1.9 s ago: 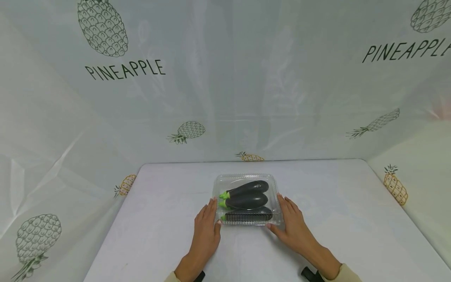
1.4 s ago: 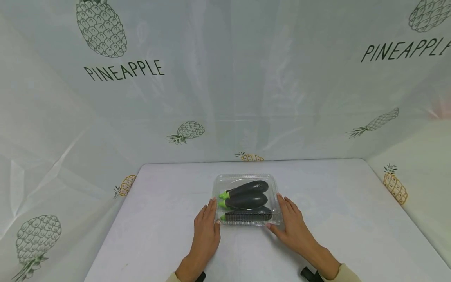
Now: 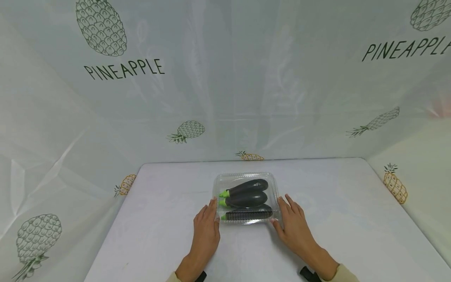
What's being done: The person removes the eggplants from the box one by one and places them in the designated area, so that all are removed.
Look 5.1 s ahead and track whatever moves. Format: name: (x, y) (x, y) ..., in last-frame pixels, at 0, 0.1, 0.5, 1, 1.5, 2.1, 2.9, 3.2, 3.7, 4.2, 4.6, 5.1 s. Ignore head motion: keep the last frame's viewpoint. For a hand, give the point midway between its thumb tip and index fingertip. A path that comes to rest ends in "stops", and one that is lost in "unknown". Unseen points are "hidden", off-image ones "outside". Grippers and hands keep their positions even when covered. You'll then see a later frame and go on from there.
left hand: (216, 212) (216, 212) (216, 212) (216, 212) (217, 212) (215, 209) (213, 203) (213, 203) (214, 207) (214, 211) (213, 215) (214, 219)
right hand: (278, 212) (278, 213) (279, 213) (282, 213) (284, 214) (284, 208) (284, 200) (284, 197) (286, 188) (288, 178) (287, 172) (285, 169)

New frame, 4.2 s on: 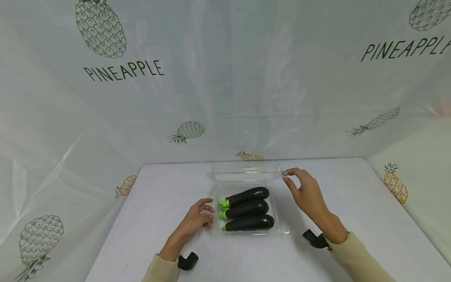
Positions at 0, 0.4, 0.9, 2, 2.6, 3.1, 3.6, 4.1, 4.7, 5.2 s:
clear plastic clamshell box: (248, 201) (248, 201) (248, 201) (249, 206) (249, 211) stops
dark purple eggplant: (247, 196) (247, 196) (247, 196) (247, 196) (247, 196) (247, 196) (247, 196) (248, 217) (248, 216) (248, 213)
left hand: (214, 211) (214, 215) (214, 219) (215, 226) (216, 229) (217, 228) stops
right hand: (288, 178) (287, 173) (285, 169) (280, 178) (278, 185) (278, 187) (262, 203) (259, 215) (258, 215) (261, 210)

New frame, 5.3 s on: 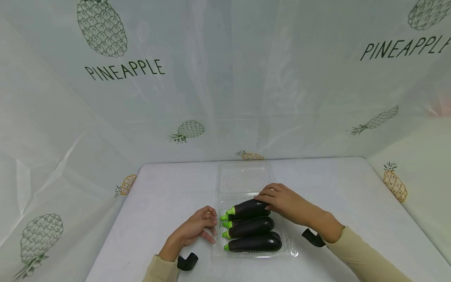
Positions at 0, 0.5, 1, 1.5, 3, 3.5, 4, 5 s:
dark purple eggplant: (254, 206) (264, 192) (280, 182) (293, 174) (294, 172) stops
right hand: (263, 206) (276, 194) (294, 184) (306, 176) (305, 173) (305, 174) (293, 179) (264, 217)

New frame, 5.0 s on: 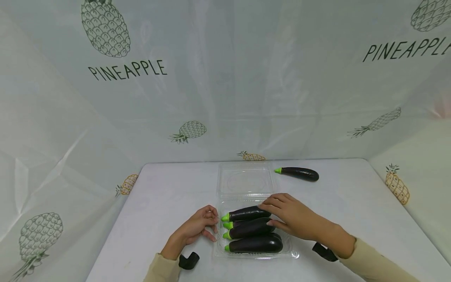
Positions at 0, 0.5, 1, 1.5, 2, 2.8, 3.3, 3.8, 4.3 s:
dark purple eggplant: (252, 229) (252, 228) (252, 229) (253, 227) (259, 211) (291, 185) (304, 181) (305, 182) (300, 183)
right hand: (265, 217) (260, 227) (261, 230) (263, 228) (273, 212) (307, 189) (319, 186) (319, 187) (314, 186)

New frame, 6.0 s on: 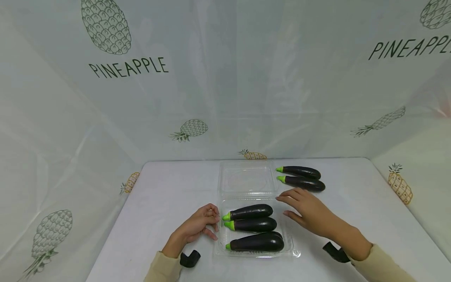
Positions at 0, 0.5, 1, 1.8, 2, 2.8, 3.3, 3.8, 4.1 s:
dark purple eggplant: (256, 243) (256, 243) (257, 243) (262, 231) (266, 223) (291, 200) (303, 194) (310, 192) (312, 191)
right hand: (283, 209) (268, 234) (266, 247) (274, 234) (279, 226) (305, 205) (318, 199) (326, 197) (327, 197)

